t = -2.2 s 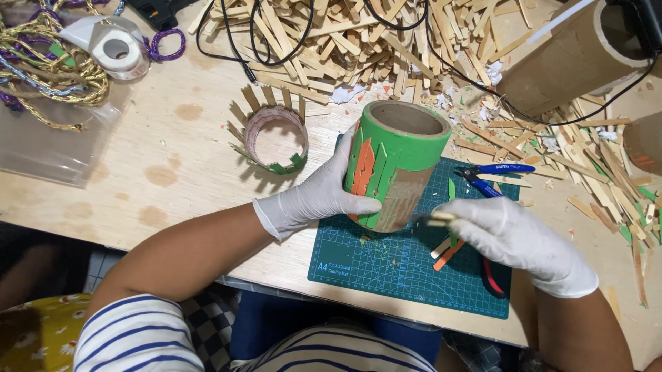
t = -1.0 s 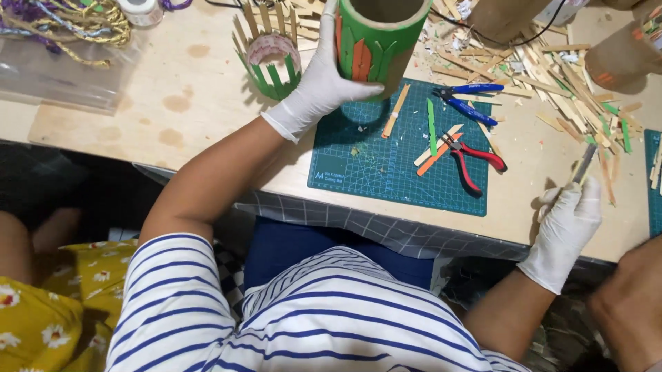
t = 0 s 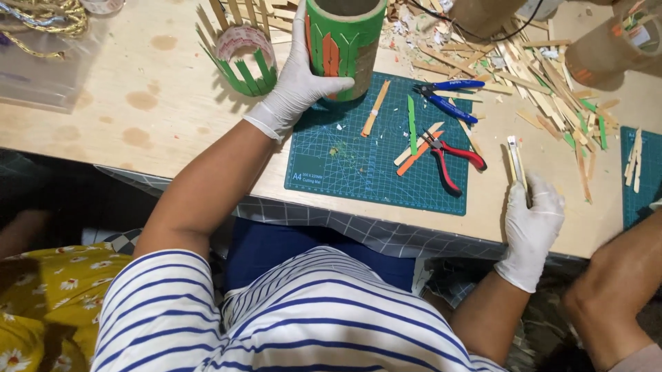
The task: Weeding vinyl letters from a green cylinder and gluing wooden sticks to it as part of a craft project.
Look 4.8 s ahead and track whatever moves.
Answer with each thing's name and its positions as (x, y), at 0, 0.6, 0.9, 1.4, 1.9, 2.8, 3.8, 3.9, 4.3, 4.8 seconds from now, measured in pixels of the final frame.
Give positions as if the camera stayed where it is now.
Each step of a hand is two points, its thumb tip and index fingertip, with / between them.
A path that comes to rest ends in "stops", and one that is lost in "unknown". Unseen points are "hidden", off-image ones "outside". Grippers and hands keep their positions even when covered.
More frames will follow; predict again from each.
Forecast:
green-painted cardboard tube: (342, 45) (347, 34) (339, 33) (355, 30) (359, 49) (359, 44) stops
black hot glue gun: hidden hidden outside outside (430, 60) (412, 81) (407, 84) stops
left hand: (353, 78)/outside (356, 78)/outside (350, 72)/outside (360, 60)/outside (361, 79)/(334, 9) (363, 87)/(328, 7) stops
right hand: (521, 185)/(526, 172) (545, 71)/(548, 45) outside outside (411, 107)/(414, 63) (398, 124)/(406, 99) (389, 131)/(399, 111) (395, 131)/(402, 115) (398, 122)/(403, 117) (392, 126)/(395, 114)

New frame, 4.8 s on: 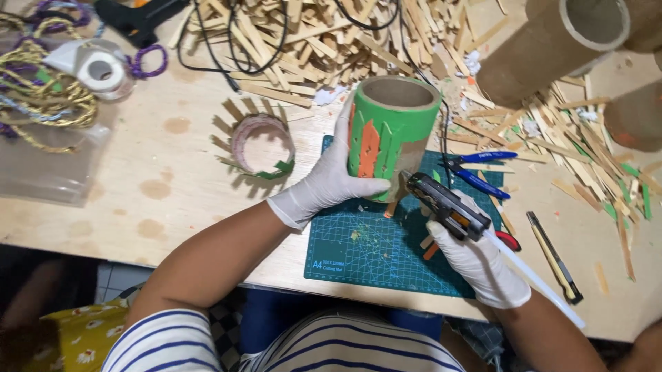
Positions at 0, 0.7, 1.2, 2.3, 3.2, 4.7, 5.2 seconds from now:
black hot glue gun: (448, 206) (450, 204) (449, 204) (448, 205) (497, 173) outside outside
left hand: (392, 190)/(357, 93) (394, 189)/(360, 90) (392, 188)/(359, 91) (393, 189)/(359, 91) (393, 181)/(370, 102) (392, 183)/(360, 90) (396, 182)/(363, 86)
right hand: (422, 218)/(425, 203) (424, 219)/(429, 203) (426, 217)/(432, 200) (420, 218)/(423, 208) (493, 187)/(500, 166) (447, 229)/(431, 205) (449, 205)/(439, 174)

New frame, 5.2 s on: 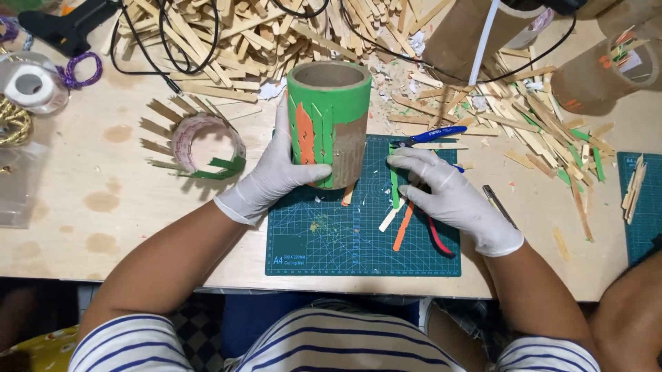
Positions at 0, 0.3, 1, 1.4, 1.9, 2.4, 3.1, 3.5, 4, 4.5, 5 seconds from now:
green-painted cardboard tube: (328, 125) (327, 124) (329, 125) (330, 124) (330, 124) (317, 115) (310, 108) (311, 110) (313, 111) stops
green notched stick: (394, 182) (394, 180) (394, 176) (394, 176) (393, 174) (381, 170) stops
left hand: (338, 172)/(296, 79) (339, 173)/(297, 80) (336, 170)/(294, 80) (335, 170)/(295, 81) (329, 166)/(294, 83) (318, 151)/(289, 84) (310, 140)/(283, 83) (312, 141)/(286, 81) (315, 143)/(288, 82) (315, 145)/(290, 81) (318, 147)/(294, 85)
right hand: (401, 189)/(387, 160) (387, 185)/(371, 166) (389, 200)/(368, 189) (399, 190)/(370, 177) (381, 196)/(374, 153) (397, 173)/(386, 148) (384, 208)/(347, 195) (403, 180)/(389, 176) (430, 198)/(421, 187) (424, 192)/(421, 189) (426, 191)/(415, 189)

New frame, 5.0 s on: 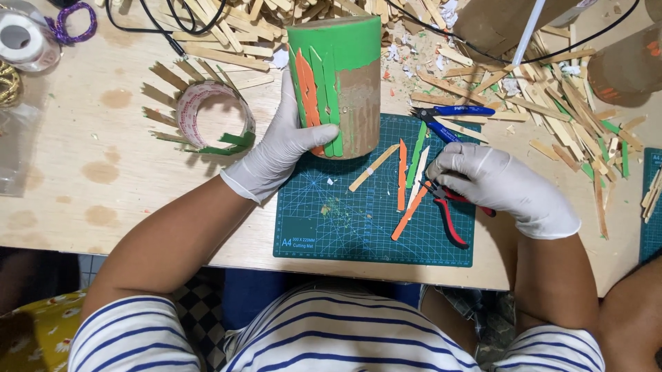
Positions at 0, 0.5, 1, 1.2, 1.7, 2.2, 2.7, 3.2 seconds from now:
green-painted cardboard tube: (336, 89) (338, 89) (341, 93) (346, 97) (361, 113) stops
orange notched stick: (411, 212) (411, 210) (399, 208) (396, 201) (391, 177) (368, 150) (363, 145) (358, 133)
red-handled pliers: (452, 208) (479, 213) (455, 229) stops
left hand: (338, 127)/(313, 54) (340, 130)/(311, 55) (340, 135)/(312, 54) (341, 141)/(317, 57) (353, 158)/(321, 61) stops
right hand: (443, 179)/(432, 175) (449, 199)/(437, 174) (428, 195)/(434, 199) (434, 196)/(426, 191) (445, 152)/(430, 158) (391, 121)/(385, 105) (374, 103)/(366, 94) (367, 136)/(370, 134)

